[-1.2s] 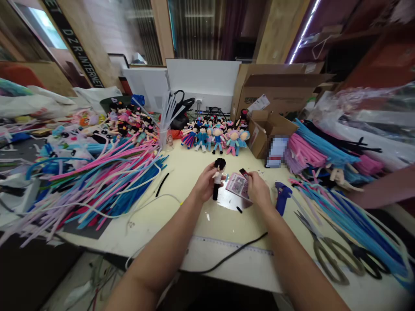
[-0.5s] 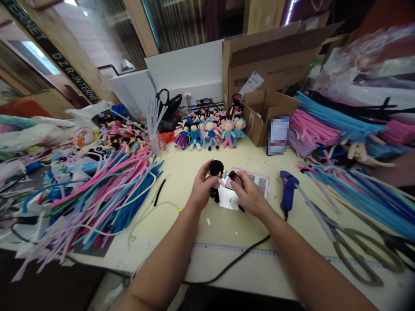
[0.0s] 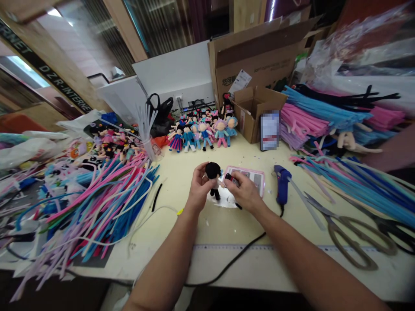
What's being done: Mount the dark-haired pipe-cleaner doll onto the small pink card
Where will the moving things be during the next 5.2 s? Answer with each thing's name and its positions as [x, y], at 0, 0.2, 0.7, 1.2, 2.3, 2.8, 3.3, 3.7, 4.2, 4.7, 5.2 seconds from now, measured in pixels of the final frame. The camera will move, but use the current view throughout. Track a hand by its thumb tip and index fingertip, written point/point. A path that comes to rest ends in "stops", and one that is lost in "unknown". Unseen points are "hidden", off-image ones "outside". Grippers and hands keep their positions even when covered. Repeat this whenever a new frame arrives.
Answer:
dark-haired pipe-cleaner doll: [214, 181] [215, 180] [217, 179] [219, 180] [219, 180] [217, 180] [215, 185] [215, 184] [214, 185] [220, 186] [233, 173]
small dark-tipped lighter: [231, 180] [231, 181] [232, 181] [232, 181] [231, 181] [233, 179] [235, 175] [234, 177] [242, 173] hidden hidden
left hand: [216, 180]/[208, 165] [218, 180]/[209, 165] [219, 180]/[210, 165] [221, 181]/[211, 166] [221, 181]/[211, 166] [219, 180]/[209, 166] [213, 177]/[216, 169] [208, 172]/[218, 172] [212, 174]/[221, 171] [222, 181]/[225, 178] [191, 167]/[192, 175]
right hand: [225, 180]/[227, 184] [223, 181]/[229, 187] [224, 181]/[225, 184] [224, 181]/[226, 184] [223, 182]/[227, 186] [224, 178]/[228, 185] [228, 175]/[230, 179] [227, 176]/[230, 179] [242, 172]/[240, 164] [223, 182]/[224, 181] [239, 168]/[240, 170]

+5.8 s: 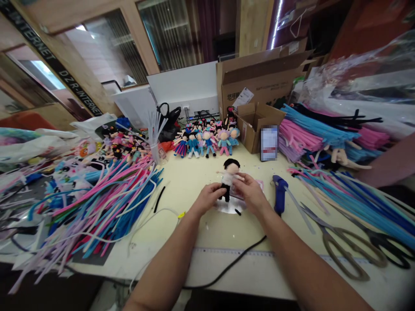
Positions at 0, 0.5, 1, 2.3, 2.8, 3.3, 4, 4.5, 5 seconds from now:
dark-haired pipe-cleaner doll: [229, 179] [228, 172] [220, 177] [220, 181] [239, 166] [242, 164] [236, 167] [231, 169] [232, 168]
left hand: [227, 191]/[227, 195] [215, 190]/[213, 195] [214, 183]/[214, 170] [211, 178]/[214, 176] [208, 176]/[207, 179] [193, 174]/[188, 184] [196, 182]/[197, 183] [205, 187]/[207, 186] [208, 184]/[210, 183]
right hand: [232, 180]/[233, 178] [233, 184]/[233, 182] [227, 189]/[227, 189] [228, 187]/[228, 188] [242, 176]/[242, 175] [246, 175]/[244, 175] [240, 178]/[238, 177] [236, 180]/[235, 180] [237, 180]/[236, 180]

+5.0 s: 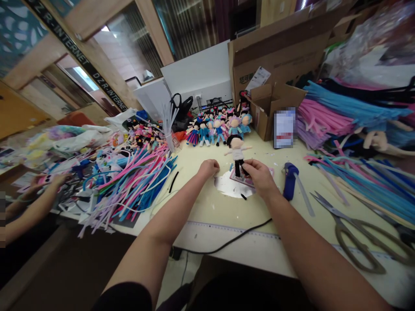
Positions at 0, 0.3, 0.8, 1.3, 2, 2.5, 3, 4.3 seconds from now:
dark-haired pipe-cleaner doll: [237, 154] [237, 154] [235, 155] [240, 162] [236, 163] [226, 172] [225, 184] [227, 183]
left hand: [217, 170]/[219, 170] [218, 166]/[221, 165] [220, 164]/[221, 166] [216, 164]/[218, 162] [213, 169]/[212, 169] [181, 69]/[178, 70] unknown
right hand: [242, 165]/[242, 166] [242, 164]/[242, 166] [239, 164]/[239, 167] [243, 170]/[244, 172] [243, 173]/[243, 174] [233, 181]/[233, 182] [231, 189]/[229, 186] [232, 186]/[230, 184]

